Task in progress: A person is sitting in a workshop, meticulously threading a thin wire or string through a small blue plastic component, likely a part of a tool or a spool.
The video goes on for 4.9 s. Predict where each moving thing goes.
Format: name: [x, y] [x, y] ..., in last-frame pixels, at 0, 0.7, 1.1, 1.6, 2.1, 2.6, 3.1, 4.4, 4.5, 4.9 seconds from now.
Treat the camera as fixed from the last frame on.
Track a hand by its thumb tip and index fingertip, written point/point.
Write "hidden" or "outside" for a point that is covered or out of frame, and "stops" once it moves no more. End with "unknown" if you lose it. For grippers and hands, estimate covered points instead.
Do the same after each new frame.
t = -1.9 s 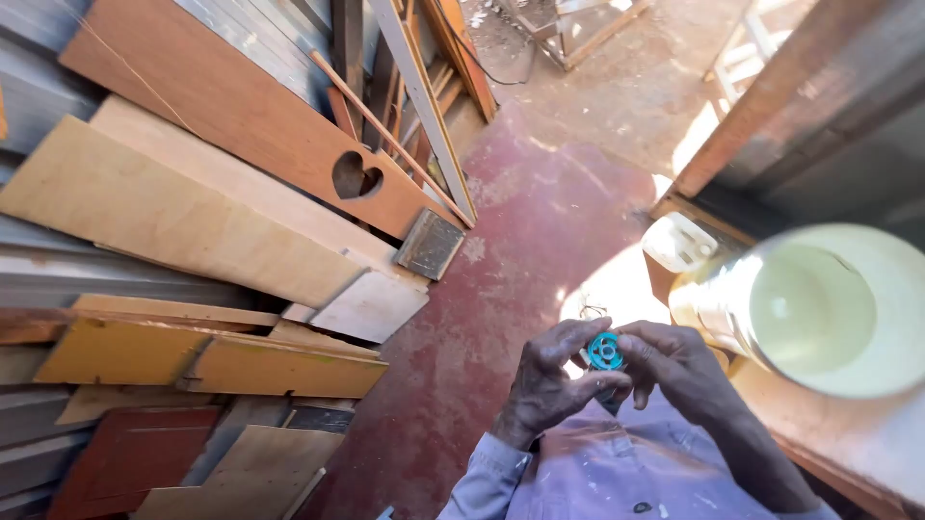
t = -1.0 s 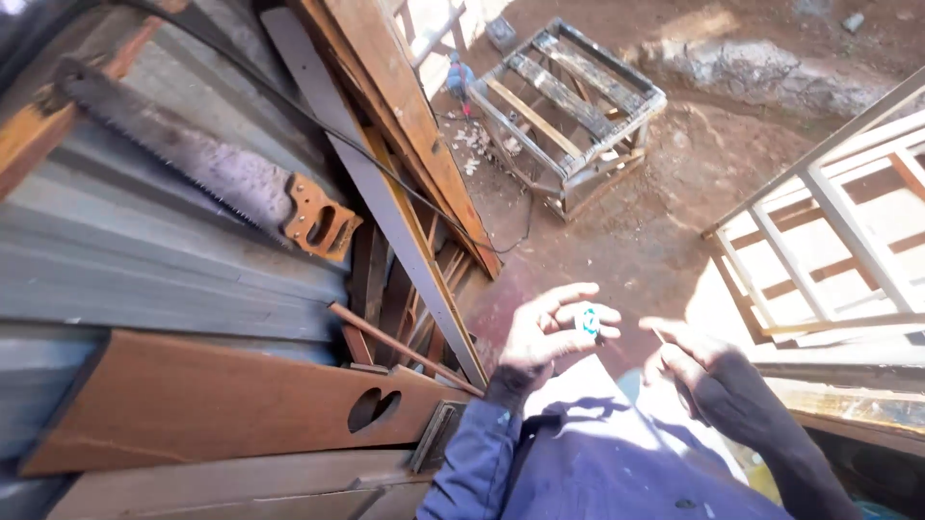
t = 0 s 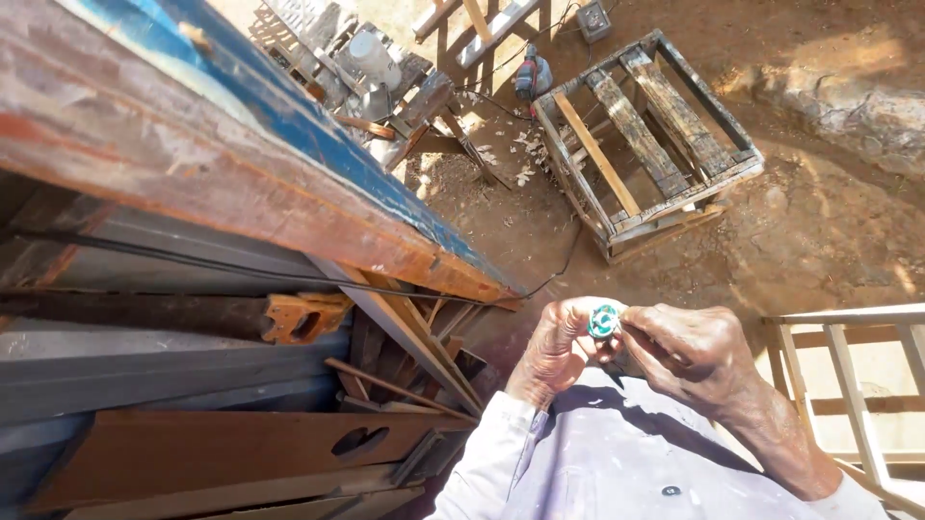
round teal plastic component: [604, 321] [604, 289] [605, 292] [612, 296] [614, 294] [632, 296] [634, 299] [624, 290] stops
short thin wire pick: hidden hidden [631, 289] [638, 292] [646, 295] [656, 300] [658, 302] [638, 302] [648, 294] [653, 290]
left hand: [576, 312]/[627, 313] [590, 270]/[622, 287] [589, 268]/[622, 294] [596, 275]/[623, 300] [600, 277]/[636, 291] [621, 290]/[652, 290] [624, 294]/[654, 289] [613, 284]/[641, 277] [619, 286]/[645, 282] [617, 277]/[648, 287]
right hand: [621, 333]/[622, 320] [622, 295]/[615, 299] [642, 290]/[640, 296] [637, 303]/[635, 309] [665, 301]/[658, 303] [663, 307]/[659, 314] [662, 310]/[654, 312] [652, 312]/[649, 313] [654, 307]/[652, 309] [665, 301]/[660, 304]

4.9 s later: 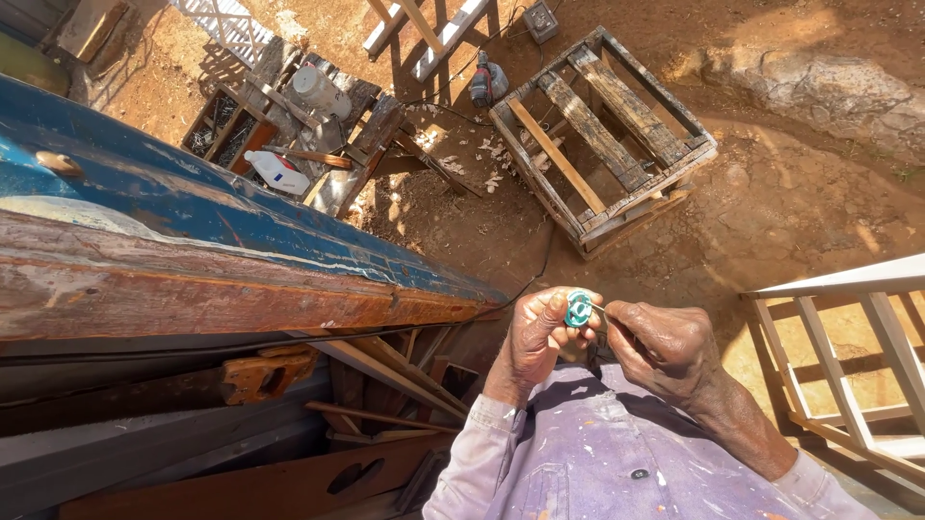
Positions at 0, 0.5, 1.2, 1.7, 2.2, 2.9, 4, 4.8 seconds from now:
round teal plastic component: [578, 308] [586, 311] [584, 307] [556, 252] [539, 157] [542, 70] outside outside
short thin wire pick: [597, 308] [603, 319] [597, 311] [573, 270] hidden hidden hidden outside
left hand: [565, 296]/[599, 299] [575, 301]/[601, 301] [578, 297]/[599, 296] [553, 246]/[566, 242] [533, 159]/[542, 145] [542, 74]/[551, 68] outside outside
right hand: [611, 317]/[605, 321] [609, 327]/[602, 337] [612, 316]/[604, 323] [585, 269]/[579, 277] [567, 185]/[565, 190] [564, 92]/[563, 98] outside outside

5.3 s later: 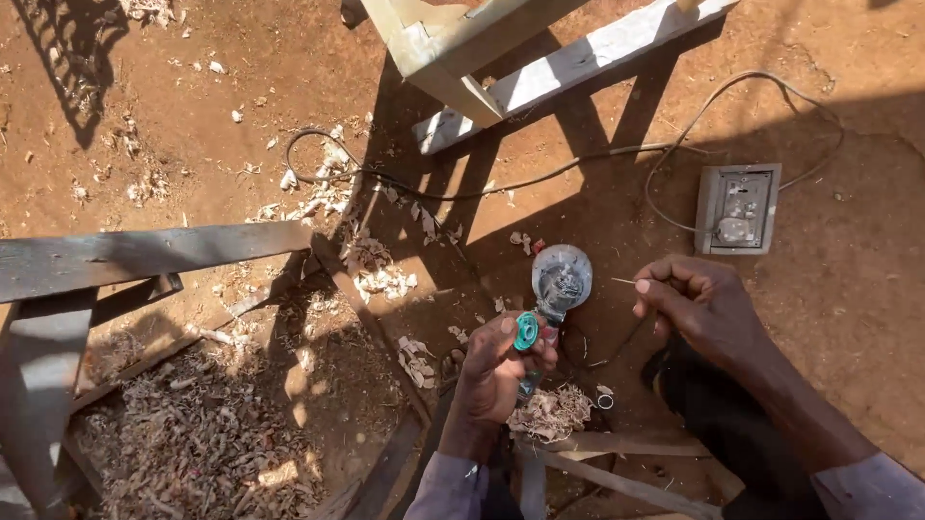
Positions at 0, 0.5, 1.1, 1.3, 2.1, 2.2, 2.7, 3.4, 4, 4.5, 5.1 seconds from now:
round teal plastic component: [525, 331] [566, 382] [502, 370] [510, 367] [528, 369] [530, 367] [525, 365] [528, 365] [530, 378] [536, 369] [533, 357]
short thin wire pick: [624, 280] [640, 364] [519, 390] [525, 371] [535, 386] [535, 388] [534, 381] [535, 382] [538, 392] [546, 385] [546, 384]
left hand: [511, 330]/[543, 329] [543, 371]/[594, 366] [476, 367]/[523, 357] [486, 363]/[516, 354] [508, 363]/[545, 363] [510, 362]/[546, 361] [501, 360]/[547, 353] [507, 366]/[546, 357] [519, 399]/[544, 350] [530, 383]/[546, 342] [530, 373]/[540, 335]
right hand: [646, 290]/[642, 302] [667, 371]/[659, 367] [528, 402]/[532, 400] [532, 384]/[536, 377] [547, 387]/[541, 386] [543, 389]/[539, 389] [550, 387]/[545, 391] [550, 385]/[547, 389] [553, 398]/[544, 390] [567, 384]/[550, 384] [548, 404]/[534, 409]

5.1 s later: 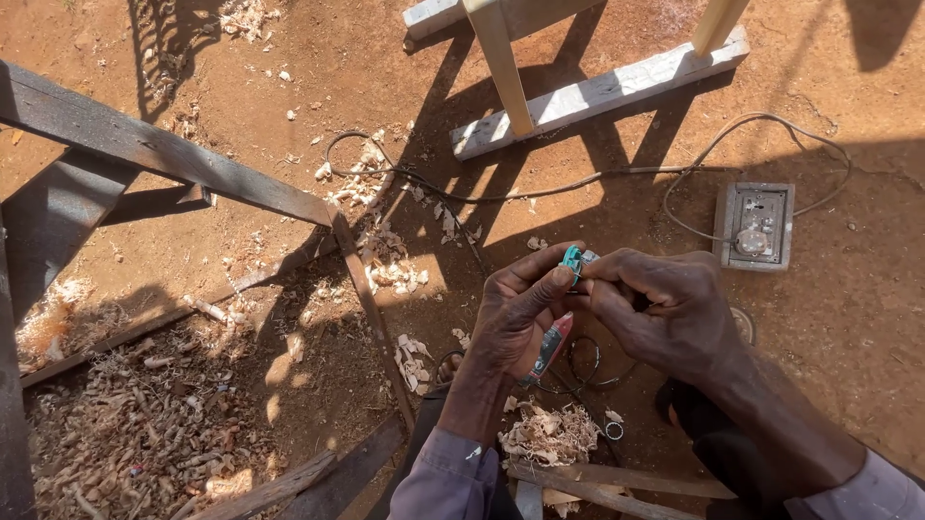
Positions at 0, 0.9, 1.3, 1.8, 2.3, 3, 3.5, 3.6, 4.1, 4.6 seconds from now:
round teal plastic component: [572, 264] [573, 272] [573, 274] [583, 286] [583, 288] [582, 290] [584, 290] [582, 288] [578, 292] [586, 293]
short thin wire pick: [592, 258] [591, 258] [589, 255] [594, 256] [598, 271] [607, 273] [598, 278] [595, 279] [593, 290] [600, 283]
left hand: [569, 274]/[580, 247] [550, 263]/[593, 263] [549, 268]/[593, 265] [558, 279]/[605, 270] [556, 278]/[604, 272] [568, 299]/[600, 268] [574, 297]/[601, 267] [574, 296]/[598, 265] [566, 305]/[595, 266] [575, 308]/[602, 266]
right hand: [596, 270]/[581, 273] [605, 256]/[601, 260] [606, 255]/[600, 262] [609, 256]/[606, 265] [611, 262]/[609, 274] [621, 263]/[619, 275] [610, 272]/[606, 286] [606, 273]/[603, 287] [609, 288]/[593, 292] [613, 280]/[607, 289]

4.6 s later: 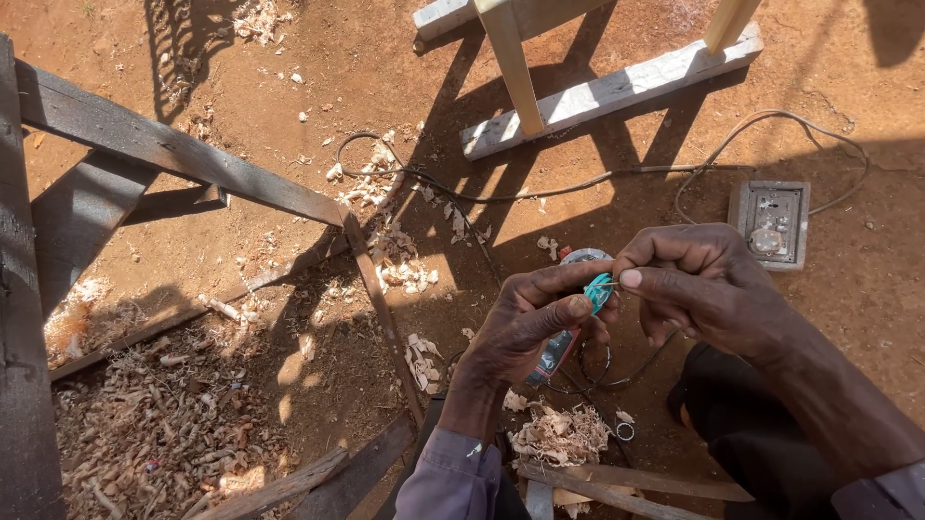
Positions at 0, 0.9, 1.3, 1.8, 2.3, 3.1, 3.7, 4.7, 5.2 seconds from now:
left hand: [587, 307]/[613, 265] [589, 302]/[608, 262] [591, 299]/[607, 263] [590, 302]/[606, 259] [592, 301]/[603, 255] [595, 298]/[606, 253] [593, 287]/[600, 253] [592, 295]/[595, 258] [593, 291]/[594, 258]

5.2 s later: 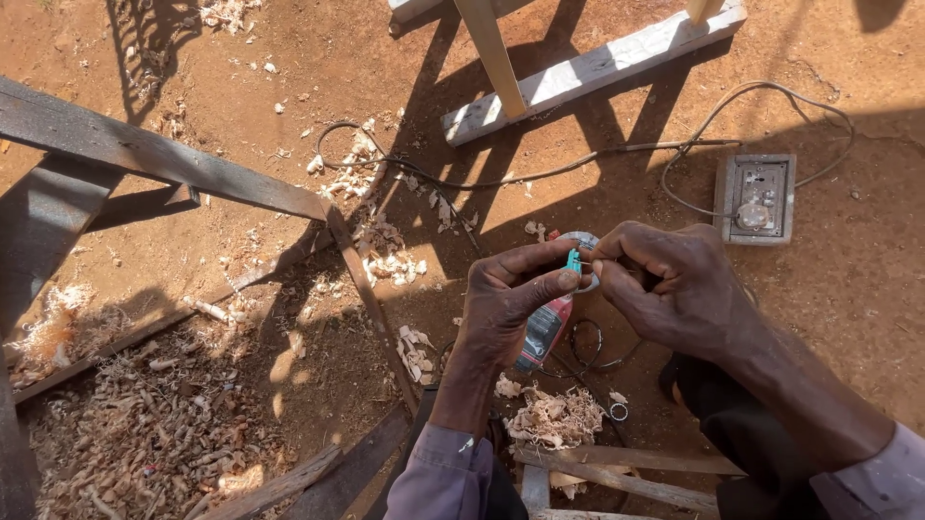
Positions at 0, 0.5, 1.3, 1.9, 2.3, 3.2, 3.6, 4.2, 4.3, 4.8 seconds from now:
round teal plastic component: [572, 264] [569, 263] [575, 270] [580, 266] [578, 268] [573, 264] [572, 268] [561, 271] [559, 271] [567, 283]
left hand: [577, 280]/[577, 245] [578, 275]/[572, 238] [582, 296]/[580, 243] [581, 294]/[582, 238] [582, 296]/[583, 238] [558, 274]/[583, 242] [559, 273]/[584, 245] [547, 265]/[578, 244] [544, 260]/[581, 247] [552, 260]/[588, 262]
right hand: [598, 260]/[597, 275] [596, 256]/[595, 274] [599, 247]/[595, 266] [600, 245]/[596, 262] [597, 246]/[590, 262] [598, 257]/[598, 258] [602, 258]/[602, 266] [600, 267]/[603, 275] [595, 271]/[596, 279] [587, 282]/[591, 297]

